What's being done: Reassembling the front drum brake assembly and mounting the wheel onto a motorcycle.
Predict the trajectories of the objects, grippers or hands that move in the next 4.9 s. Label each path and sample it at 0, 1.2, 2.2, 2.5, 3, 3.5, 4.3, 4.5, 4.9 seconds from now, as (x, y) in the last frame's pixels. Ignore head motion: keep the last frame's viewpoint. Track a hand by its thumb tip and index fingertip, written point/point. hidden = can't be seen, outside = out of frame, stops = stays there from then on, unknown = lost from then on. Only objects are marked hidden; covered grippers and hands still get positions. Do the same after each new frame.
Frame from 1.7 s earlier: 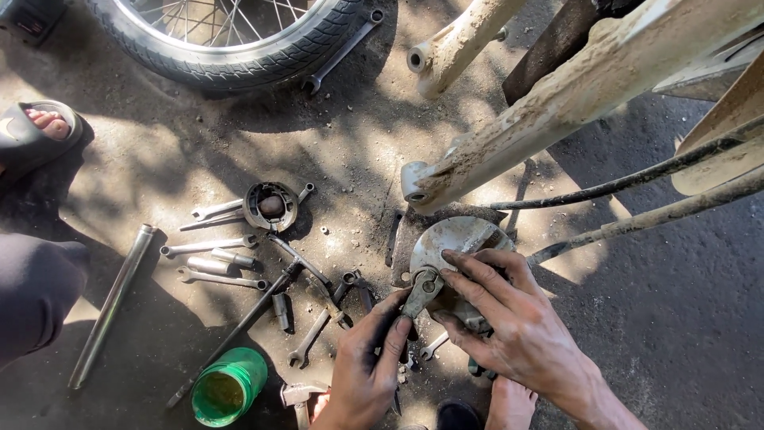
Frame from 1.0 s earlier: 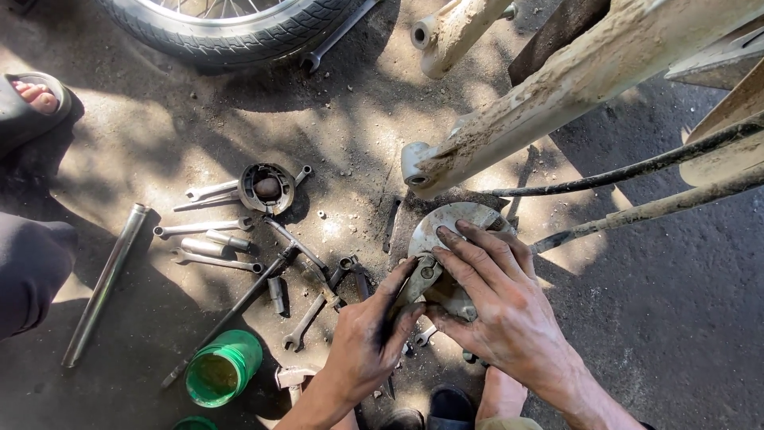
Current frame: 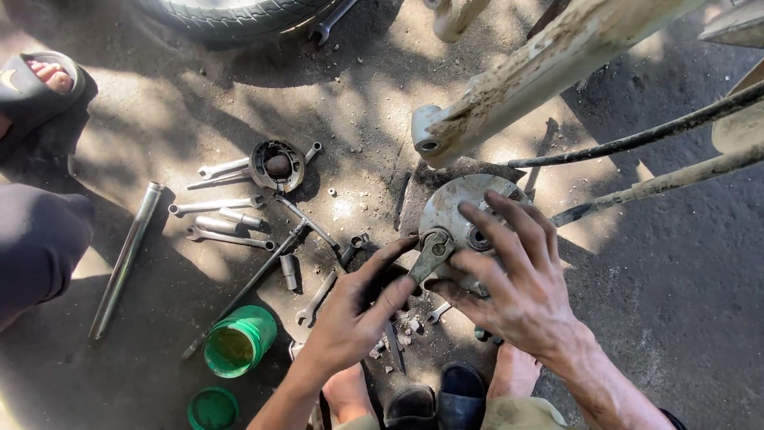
left hand: (412, 283)/(419, 238) (418, 282)/(422, 242) (412, 284)/(415, 250) (418, 287)/(416, 251) (419, 285)/(416, 244) (426, 289)/(418, 240) stops
right hand: (427, 284)/(457, 257) (433, 287)/(434, 277) (437, 290)/(439, 280) (439, 292)/(439, 280) (442, 293)/(443, 280) (440, 293)/(442, 283) (522, 276)/(556, 248) (442, 292)/(447, 279) (441, 297)/(448, 282)

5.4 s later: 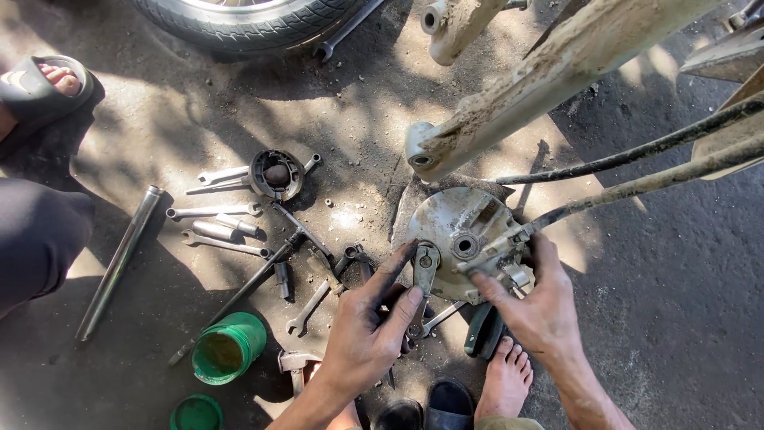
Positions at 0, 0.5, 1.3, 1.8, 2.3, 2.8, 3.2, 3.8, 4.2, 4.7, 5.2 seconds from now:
metal brake lever arm: (423, 278) (423, 280) (425, 282) (427, 283) (428, 279) (429, 276) (431, 275) (430, 273) (441, 278) (437, 276) (443, 268)
left hand: (419, 294)/(415, 243) (430, 320)/(417, 246) (430, 322)/(418, 242) (436, 320)/(415, 244) (436, 304)/(408, 244) (435, 300)/(410, 239) (436, 293)/(415, 235) (436, 295)/(415, 237) (429, 262)/(422, 247) (306, 292)/(302, 278) (295, 289)/(280, 268)
right hand: (474, 278)/(537, 232) (472, 274)/(534, 230) (481, 270)/(530, 235) (483, 271)/(531, 235) (482, 270)/(516, 244) (482, 269)/(540, 233) (465, 338)/(461, 348) (432, 317)/(451, 350) (443, 321)/(437, 344) (441, 302)/(448, 347) (446, 292)/(444, 338)

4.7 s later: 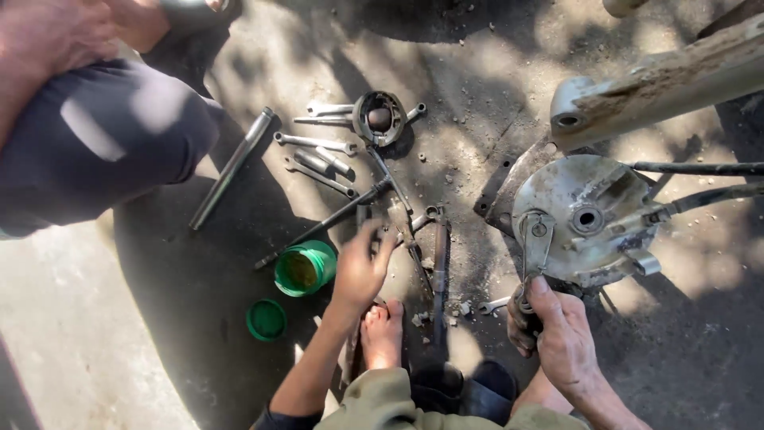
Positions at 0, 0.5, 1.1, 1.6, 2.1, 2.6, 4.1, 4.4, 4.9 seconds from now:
round drum brake backing plate: (583, 219) (584, 216) (592, 226) (590, 226) (589, 223) (570, 218) (541, 253) (549, 232) (606, 229)
metal brake lever arm: (535, 253) (542, 247) (526, 247) (526, 250) (528, 247) (513, 245) (474, 280) (476, 280) (543, 259)
long T-handle socket wrench: (331, 220) (326, 221) (359, 212) (392, 314) (381, 324) (378, 295) (395, 303) stops
left hand: (394, 235)/(390, 222) (374, 231)/(366, 209) (368, 208)/(376, 202) (463, 288)/(482, 253) (442, 302)/(456, 272) (380, 296)/(386, 294) (433, 307)/(445, 232) (463, 294)/(455, 236) (379, 315)/(316, 255)
right hand: (535, 280)/(528, 327) (542, 272)/(524, 317) (532, 280)/(522, 325) (529, 276)/(541, 333) (529, 275)/(518, 322) (637, 299)/(614, 272) (614, 278)/(622, 233) (602, 258)/(602, 234) (635, 209)/(634, 203)

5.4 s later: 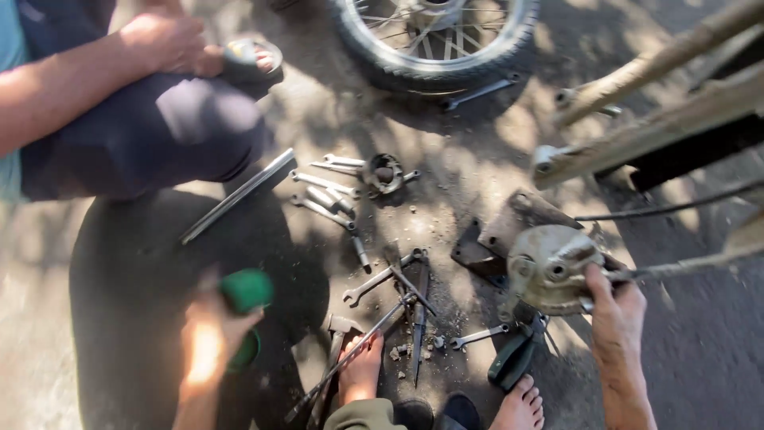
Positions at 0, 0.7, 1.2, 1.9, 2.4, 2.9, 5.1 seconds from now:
round drum brake backing plate: (555, 269) (540, 271) (540, 271) (665, 324) (697, 344) stops
metal brake lever arm: (513, 290) (498, 289) (498, 289) (618, 355) (630, 361) (630, 361) hidden
long T-handle socket wrench: (362, 344) (362, 344) (361, 327) (237, 390) outside outside hidden
green grease jar: (243, 293) hidden hidden (116, 428) (116, 428) (116, 428) hidden
metal hammer: (339, 334) (339, 334) (339, 334) (339, 334) (299, 347) (267, 360) hidden
spoked motorcycle wheel: (436, 21) (436, 21) (436, 21) (436, 21) (436, 21) (436, 21) outside
dark rusty metal base plate: (507, 233) (509, 226) (497, 224) (592, 271) (625, 287) stops
large combination wrench: (382, 277) (382, 277) (395, 266) (367, 267) stops
flat pointed metal file: (420, 317) (420, 317) (388, 335) hidden hidden hidden hidden
slim rusty metal tool: (400, 281) (400, 281) (383, 273) (247, 344) (233, 380) (233, 380) hidden
left hand: (261, 313)/(212, 267) (398, 358)/(393, 336) (404, 322)/(393, 306) (218, 367)/(212, 358) (303, 353)/(272, 333) (357, 347)/(355, 341) outside
right hand: (590, 266)/(587, 261) (535, 304)/(542, 285) (476, 291)/(473, 277) (560, 307)/(569, 287) (536, 352)/(549, 353) (448, 346)/(442, 330) unknown

